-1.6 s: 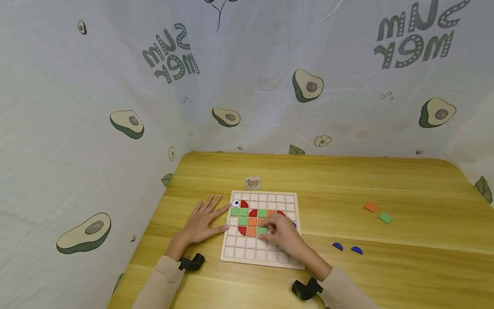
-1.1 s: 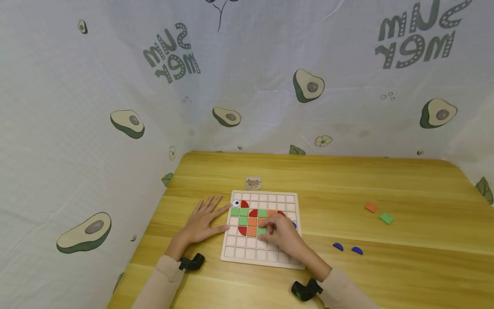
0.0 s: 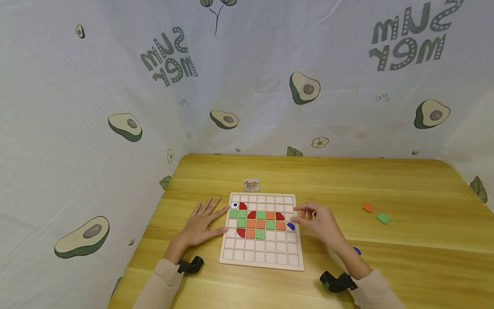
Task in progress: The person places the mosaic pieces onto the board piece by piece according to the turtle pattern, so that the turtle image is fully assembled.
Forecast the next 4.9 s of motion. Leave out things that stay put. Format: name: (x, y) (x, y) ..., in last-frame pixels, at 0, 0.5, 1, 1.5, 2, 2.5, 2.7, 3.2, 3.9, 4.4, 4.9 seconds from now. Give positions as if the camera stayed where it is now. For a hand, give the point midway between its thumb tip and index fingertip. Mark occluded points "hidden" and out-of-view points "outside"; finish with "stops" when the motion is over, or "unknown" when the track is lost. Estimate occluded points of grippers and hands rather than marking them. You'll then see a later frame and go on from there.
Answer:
orange square tile: (368, 208) (368, 208) (368, 208) (368, 207) (368, 207) (368, 207) (368, 205) (351, 203) (310, 215) (285, 228) (272, 233)
right hand: (303, 217) (339, 204) (369, 200) (378, 205) (379, 209) (379, 208) (379, 207) (363, 206) (321, 218) (294, 233) (280, 237)

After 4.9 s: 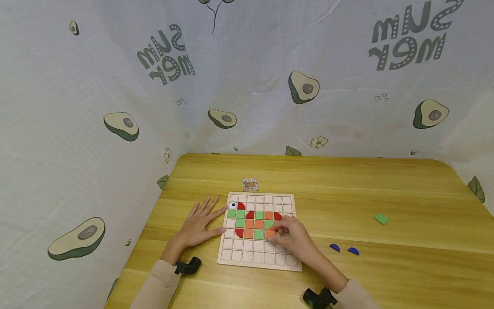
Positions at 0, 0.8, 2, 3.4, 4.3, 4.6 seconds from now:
right hand: (278, 238) (277, 238) (291, 228) (374, 216) (396, 220) (395, 218)

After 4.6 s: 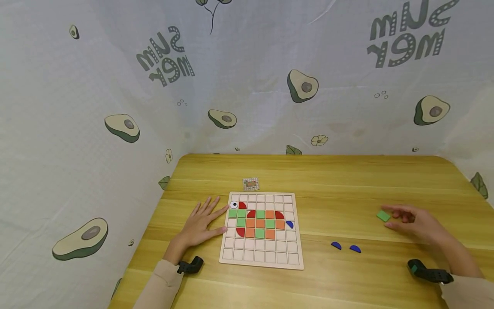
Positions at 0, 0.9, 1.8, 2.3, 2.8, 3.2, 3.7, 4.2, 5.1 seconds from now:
green square tile: (384, 215) (383, 215) (381, 217) (380, 217) (379, 211) (367, 207) (337, 213) (308, 222) (282, 232)
right hand: (396, 215) (394, 216) (394, 217) (396, 220) (394, 214) (383, 211) (350, 217) (319, 226) (292, 236)

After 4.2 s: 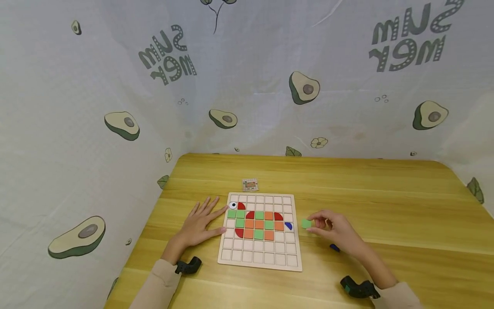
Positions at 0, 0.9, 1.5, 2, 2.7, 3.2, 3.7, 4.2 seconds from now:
green square tile: (307, 224) (281, 234) stops
right hand: (318, 228) (291, 238) (290, 240) (290, 240) (302, 234) (329, 240) (341, 247) (344, 249)

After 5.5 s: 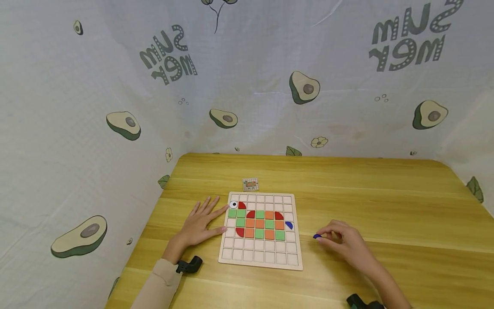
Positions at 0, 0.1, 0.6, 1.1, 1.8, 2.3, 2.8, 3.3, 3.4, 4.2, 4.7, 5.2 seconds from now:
blue semicircle tile: (317, 236) (312, 234) (280, 235) (259, 239) (248, 243) stops
right hand: (326, 240) (321, 239) (289, 240) (267, 244) (256, 248) (256, 249) (256, 249) (264, 244) (270, 243) (338, 242) (360, 248) (363, 252)

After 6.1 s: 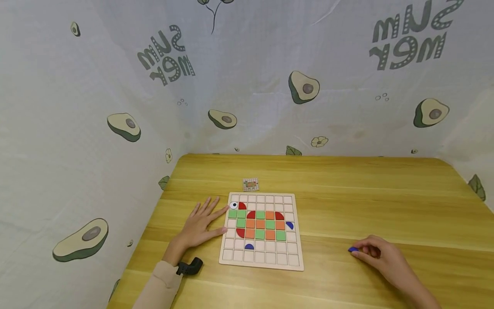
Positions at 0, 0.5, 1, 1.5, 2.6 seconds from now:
blue semicircle tile: (353, 249) (340, 245) (302, 242) (276, 243) (270, 247)
right hand: (365, 254) (351, 251) (311, 246) (285, 247) (278, 251)

